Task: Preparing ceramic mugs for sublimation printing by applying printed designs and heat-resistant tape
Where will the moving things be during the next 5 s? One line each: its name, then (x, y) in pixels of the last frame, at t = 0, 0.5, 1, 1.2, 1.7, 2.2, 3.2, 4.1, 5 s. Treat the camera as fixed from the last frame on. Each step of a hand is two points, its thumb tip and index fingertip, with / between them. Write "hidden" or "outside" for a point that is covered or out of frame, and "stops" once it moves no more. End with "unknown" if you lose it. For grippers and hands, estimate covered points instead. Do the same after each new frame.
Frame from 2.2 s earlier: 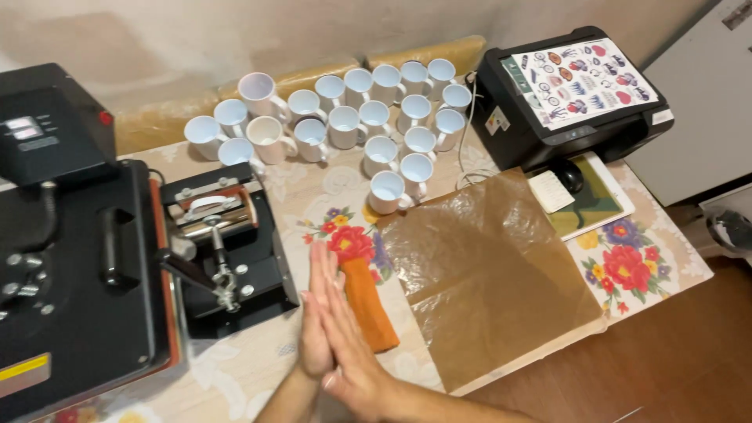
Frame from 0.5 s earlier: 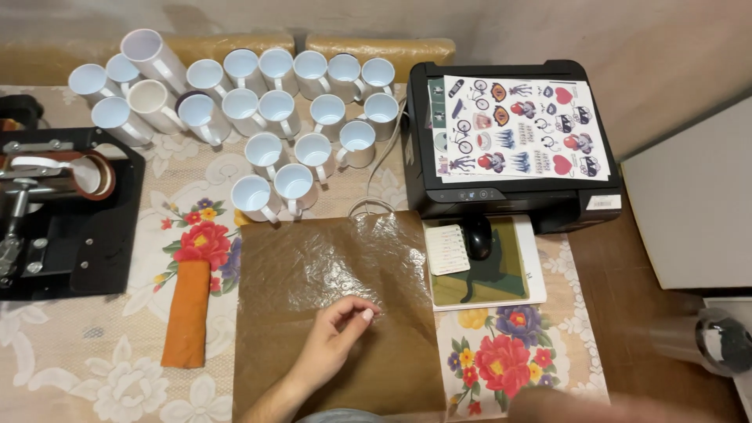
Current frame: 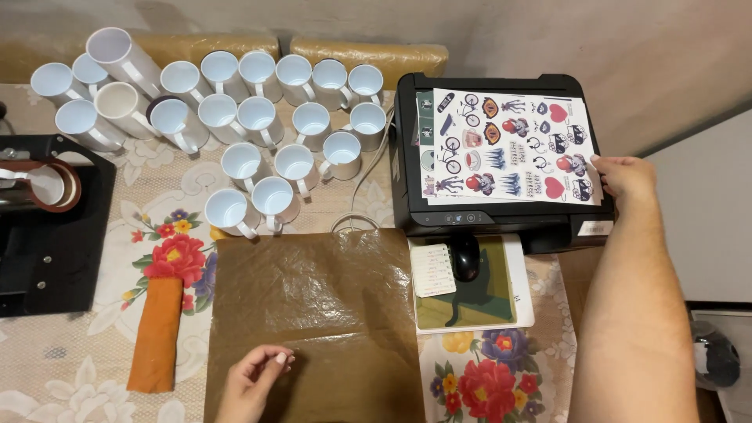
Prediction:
printed sheet with bicycles, hearts and clowns: (515, 147) (519, 152) (530, 152) (535, 150) (567, 131) (490, 167) (322, 319) (326, 321) (354, 321)
left hand: (282, 357)/(291, 355) (268, 358)/(277, 356) (264, 353)/(271, 350) (266, 351)/(274, 350) (266, 356)/(274, 353) (290, 351)/(297, 325) (261, 340)/(265, 330) (263, 338)/(266, 331) (255, 340)/(250, 333)
right hand: (591, 154)/(600, 163) (580, 168)/(612, 177) (608, 156)/(612, 156) (611, 153)/(613, 154) (667, 143)/(666, 133) (552, 270)/(557, 250) (372, 324)/(379, 313) (353, 308)/(361, 302) (381, 312)/(388, 305)

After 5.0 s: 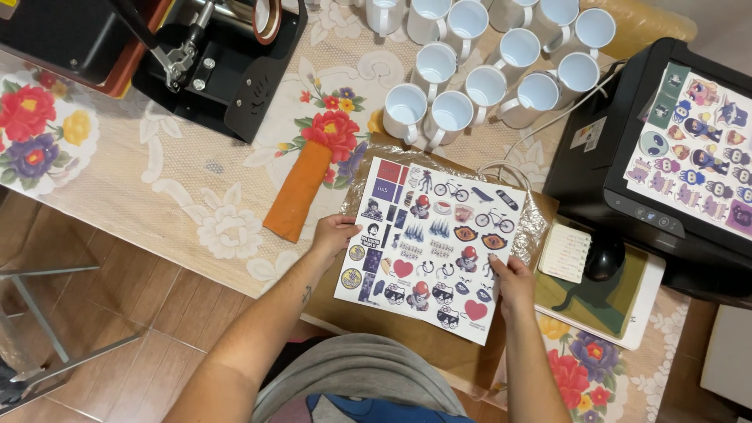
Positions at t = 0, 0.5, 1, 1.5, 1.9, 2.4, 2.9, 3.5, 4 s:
printed sheet with bicycles, hearts and clowns: (448, 251) (477, 263) (467, 261) (506, 270) (570, 296) (568, 303) (564, 310) (527, 288) (525, 285)
printed sheet with purple and red squares: (394, 237) (360, 218) stops
left hand: (363, 226)/(357, 218) (320, 202)/(316, 196) (306, 198)/(306, 190) (306, 200)/(309, 191) (309, 198)/(309, 189) (303, 196)/(307, 186) stops
right hand: (488, 254)/(494, 252) (512, 270)/(517, 268) (508, 264)/(509, 265) (555, 275)/(557, 268) (616, 309)/(610, 305) (610, 321)/(605, 318) (603, 326)/(601, 324) (570, 299)/(566, 296) (559, 295)/(558, 293)

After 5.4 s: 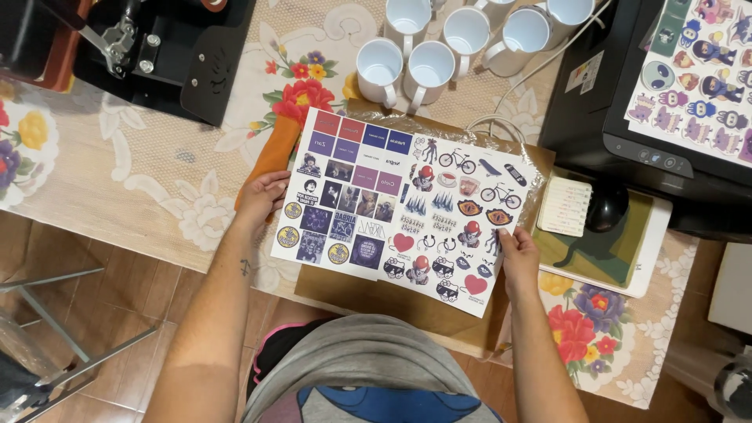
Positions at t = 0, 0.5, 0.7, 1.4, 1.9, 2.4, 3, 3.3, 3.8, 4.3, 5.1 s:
printed sheet with bicycles, hearts and clowns: (456, 223) (454, 220) (454, 220) (440, 218) (428, 223) (426, 224) (429, 225) (455, 224) (408, 215) (334, 202) (335, 200)
printed sheet with purple and red squares: (343, 194) (344, 194) (344, 195) (343, 194) (333, 191) (333, 191) (333, 191) (333, 191) (325, 183) (332, 189) (331, 187)
printed sheet with headphones and snacks: hidden hidden hidden (456, 222) (442, 226) (442, 228) (444, 228) (469, 228) (419, 219) (354, 209) hidden
folded orange cloth: (269, 162) (269, 162) (269, 162) (269, 162) (269, 162) (269, 162) (234, 139) (224, 152) stops
left hand: (285, 186)/(288, 172) (285, 186)/(289, 172) (285, 186)/(289, 173) (284, 187)/(288, 173) (318, 203)/(313, 185) (341, 207)/(333, 193) (228, 179)/(229, 162) (262, 185)/(270, 172) (279, 181)/(286, 175) (280, 186)/(280, 175) (282, 176)/(280, 173)
right hand: (501, 229)/(502, 224) (500, 229)/(520, 221) (496, 227)/(516, 221) (505, 202)/(519, 202) (496, 237)/(499, 238) (473, 234)/(486, 230) (479, 235)/(484, 228) (498, 247)/(503, 237) (439, 244)/(447, 234) (383, 217)/(402, 211) (359, 203)/(383, 201)

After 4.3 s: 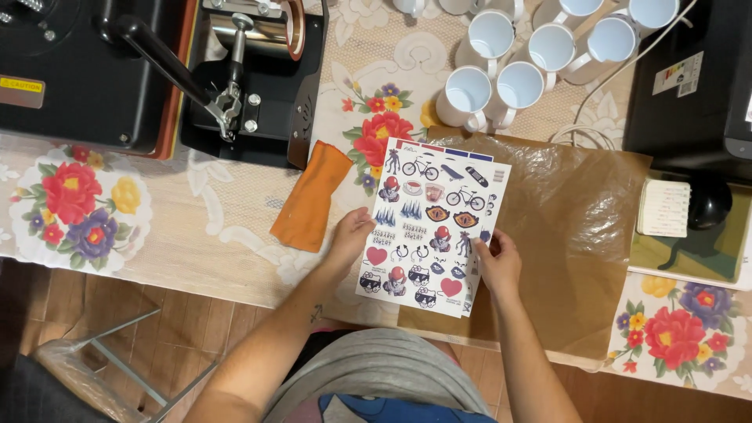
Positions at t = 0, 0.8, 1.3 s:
printed sheet with bicycles, hearts and clowns: (423, 230) (428, 229) (445, 225)
printed sheet with purple and red squares: (429, 221) (433, 220) (443, 213)
left hand: (374, 223)/(365, 210) (379, 214)/(368, 209) (389, 218)/(387, 205)
right hand: (474, 239)/(489, 230) (452, 230)/(470, 223) (493, 233)/(491, 223)

